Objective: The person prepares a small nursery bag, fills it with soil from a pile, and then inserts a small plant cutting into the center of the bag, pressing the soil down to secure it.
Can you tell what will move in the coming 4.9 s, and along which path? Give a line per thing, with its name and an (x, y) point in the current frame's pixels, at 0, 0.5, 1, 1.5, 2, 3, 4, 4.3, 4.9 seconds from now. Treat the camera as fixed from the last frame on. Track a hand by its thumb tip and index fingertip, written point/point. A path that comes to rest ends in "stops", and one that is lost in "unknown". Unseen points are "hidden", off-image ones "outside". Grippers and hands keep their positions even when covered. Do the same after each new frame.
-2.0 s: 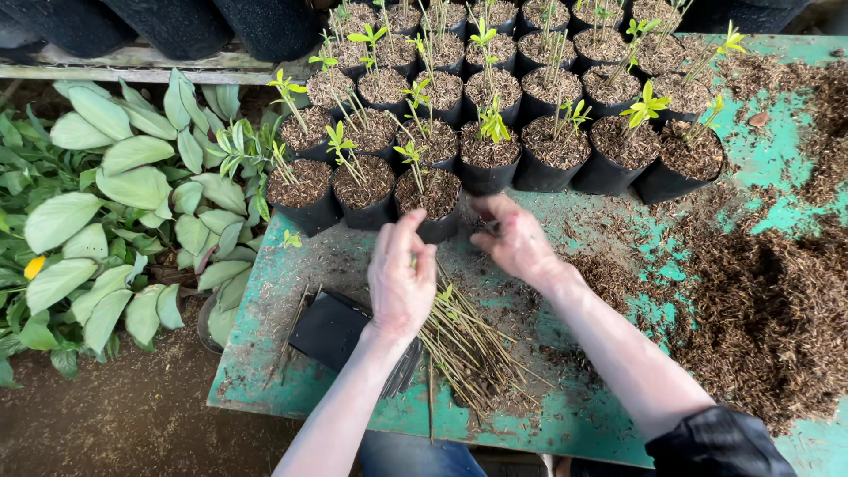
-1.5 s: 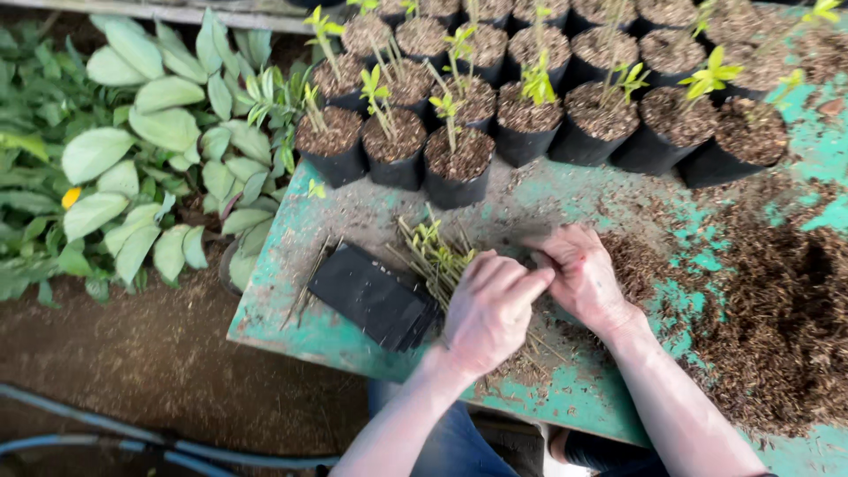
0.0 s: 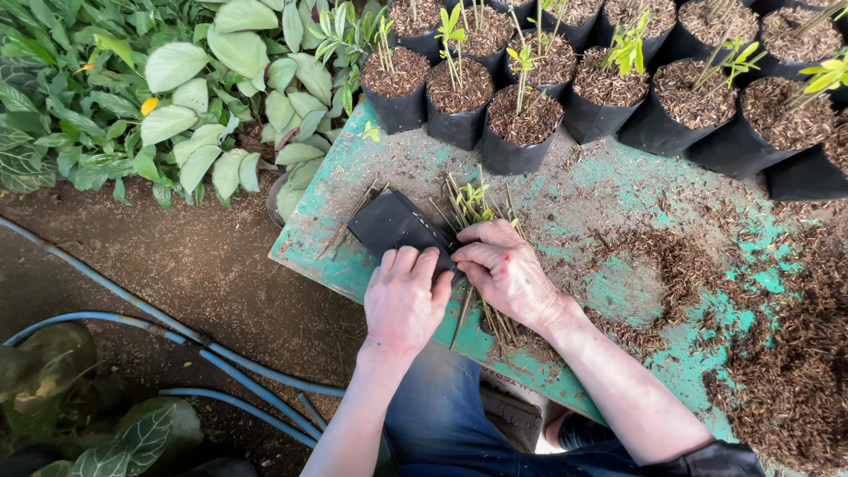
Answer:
black plastic nursery bag: (395, 228) (395, 228) (395, 228) (395, 226) (394, 227) (439, 225) (703, 234) (727, 249) (698, 266)
bundle of plant cuttings: (482, 232) (482, 232) (482, 232) (482, 232) (482, 232) (482, 232) (482, 232) (518, 259) (521, 237)
left hand: (446, 272)/(433, 254) (444, 269)/(434, 257) (445, 273)/(440, 265) (442, 268)/(441, 266) (421, 257)/(421, 255) (389, 204)/(385, 179) (505, 295)/(478, 313) (530, 325)/(508, 321) (581, 275)/(593, 268)
right hand: (461, 264)/(456, 260) (461, 265)/(457, 259) (458, 266)/(449, 263) (458, 267)/(451, 262) (446, 279)/(439, 261) (454, 278)/(455, 253) (737, 254)/(740, 247) (729, 257)/(732, 254) (701, 271)/(703, 279)

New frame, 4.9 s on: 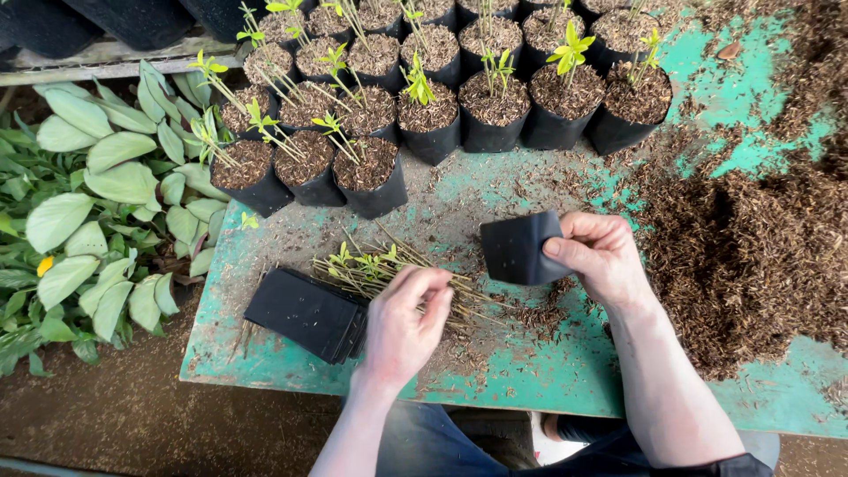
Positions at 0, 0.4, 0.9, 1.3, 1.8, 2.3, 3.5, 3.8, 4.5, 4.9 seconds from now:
black plastic nursery bag: (525, 248) (540, 204) (528, 218) (529, 224) (527, 217) (528, 217) (528, 228) (528, 226) (531, 239) (530, 223)
left hand: (444, 290)/(452, 280) (543, 230)/(531, 220) (535, 244)/(526, 233) (532, 241)/(525, 233) (533, 242)/(527, 237) (530, 245)/(525, 238) (528, 250)/(524, 236) (532, 253)/(525, 235) (516, 246)/(511, 244) (497, 223)/(494, 198)
right hand: (544, 246)/(549, 252) (557, 232)/(544, 230) (530, 243)/(532, 236) (530, 243)/(533, 234) (528, 251)/(532, 241) (529, 250)/(533, 240) (531, 249)/(530, 246) (530, 250)/(534, 245) (542, 251)/(543, 257) (564, 225)/(565, 229)

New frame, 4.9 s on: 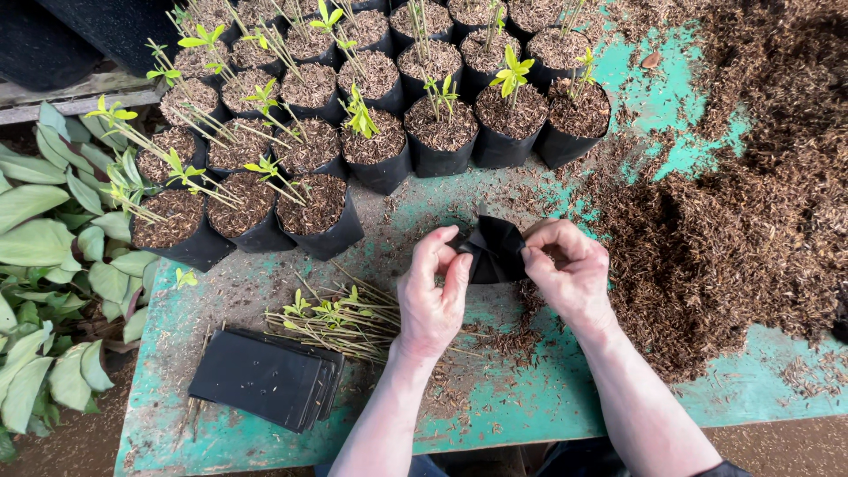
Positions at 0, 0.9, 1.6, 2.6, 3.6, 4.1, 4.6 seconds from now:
black plastic nursery bag: (493, 252) (474, 251) (475, 241) (477, 237) (490, 240) (490, 238) (508, 246)
left hand: (459, 255)/(453, 230) (443, 257)/(451, 230) (447, 253)/(444, 224) (506, 280)/(503, 272) (504, 282)/(503, 270) (501, 283)/(501, 263) (511, 280)/(511, 274)
right hand: (526, 249)/(527, 252) (498, 259)/(489, 261) (507, 249)/(501, 240) (482, 262)/(471, 261) (484, 261)/(479, 253) (481, 267)/(475, 258) (504, 286)/(497, 276)

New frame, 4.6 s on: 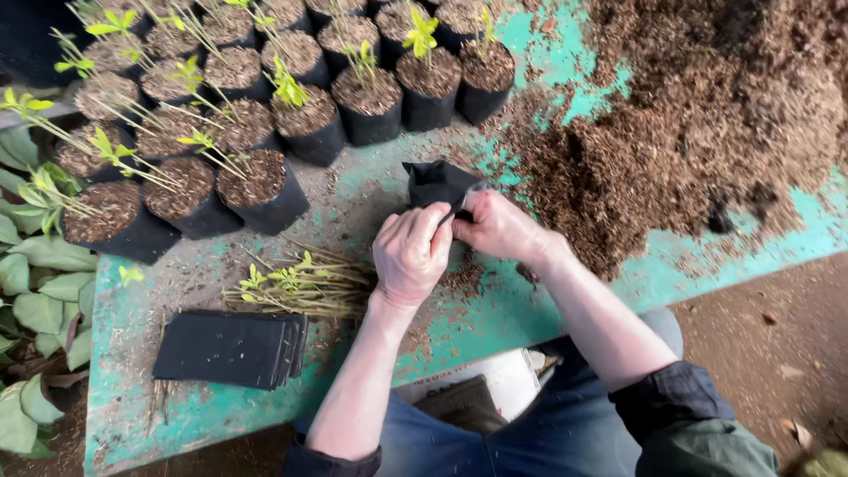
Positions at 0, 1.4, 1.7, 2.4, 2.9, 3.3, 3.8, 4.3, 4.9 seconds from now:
black plastic nursery bag: (443, 187) (535, 222) (532, 221) (509, 217) (506, 211) (508, 206) (519, 212) (518, 208) (522, 205)
left hand: (447, 213)/(447, 207) (524, 219)/(529, 213) (511, 215)/(517, 212) (483, 214)/(478, 201) (463, 203)/(476, 182) (462, 196)/(476, 169) (483, 188)/(500, 171) (480, 191)/(501, 194) (491, 189)/(504, 172)
right hand: (446, 228)/(438, 220) (538, 245)/(535, 246) (550, 253)/(532, 265) (524, 249)/(521, 253) (582, 270)/(671, 204) (553, 233)/(615, 163) (538, 225)/(538, 193) (545, 205)/(545, 189) (615, 110)/(568, 112)

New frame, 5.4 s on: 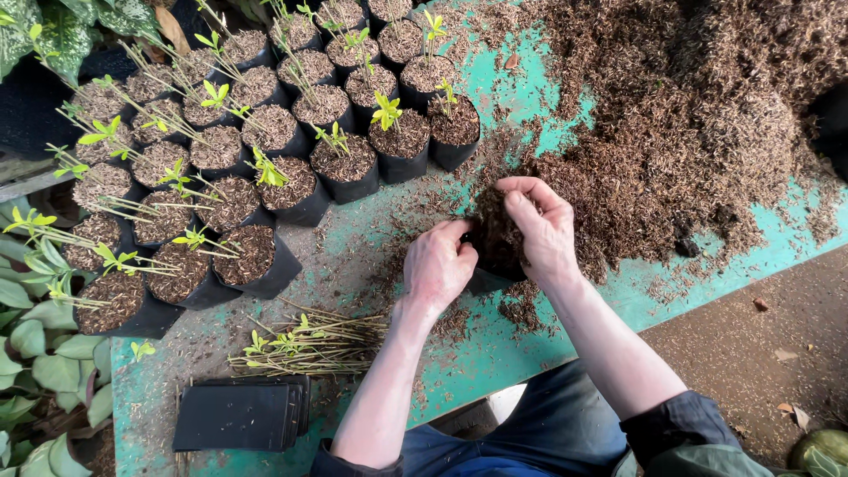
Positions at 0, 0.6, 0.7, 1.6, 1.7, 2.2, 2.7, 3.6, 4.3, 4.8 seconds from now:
black plastic nursery bag: (490, 258) (486, 260) (488, 258) (467, 266) (466, 266) (467, 259) (470, 262) (471, 262) (439, 271) (437, 270)
left hand: (466, 248)/(475, 229) (461, 248)/(471, 231) (462, 249)/(473, 230) (440, 257)/(445, 232) (439, 256)/(442, 229) (443, 263)/(442, 232) (451, 262)/(448, 229) (449, 264)/(446, 229) (412, 280)/(408, 243) (417, 281)/(409, 244)
right hand: (507, 199)/(500, 189) (478, 226)/(473, 211) (493, 218)/(475, 203) (482, 260)/(478, 212) (477, 243)/(480, 202) (499, 242)/(500, 226) (507, 177)/(485, 185) (472, 240)/(472, 221) (460, 271)/(451, 231) (500, 249)/(501, 236)

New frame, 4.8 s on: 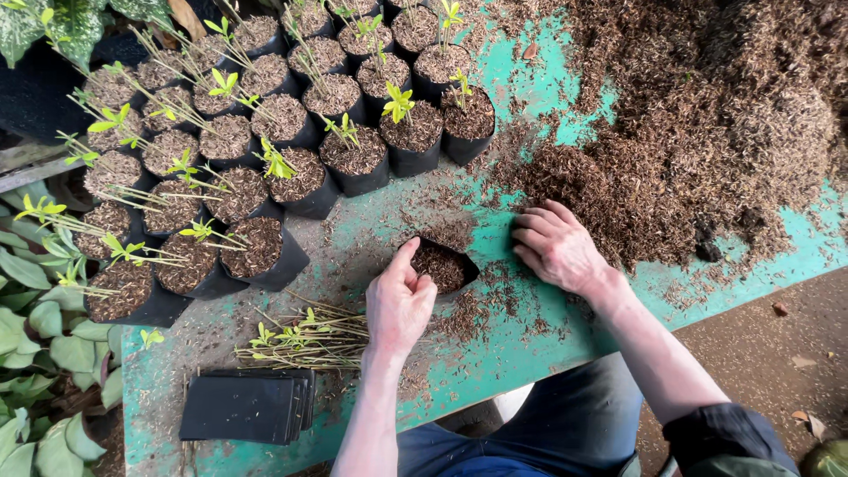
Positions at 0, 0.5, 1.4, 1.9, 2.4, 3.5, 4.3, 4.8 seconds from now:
black plastic nursery bag: (444, 269) (444, 271) (433, 267) (428, 259) (429, 263) (438, 271) stops
left hand: (423, 280)/(416, 242) (421, 282)/(417, 245) (414, 283)/(389, 241) (414, 285)/(392, 240) (405, 276)/(393, 239) (406, 256)/(400, 231) (407, 256)/(404, 237) (403, 261)/(398, 241)
right hand: (510, 249)/(511, 235) (517, 242)/(529, 239) (420, 230)/(409, 244) (466, 310)/(424, 281) (445, 296)/(432, 295) (469, 275)/(454, 260) (526, 200)/(519, 182) (525, 203)/(508, 202)

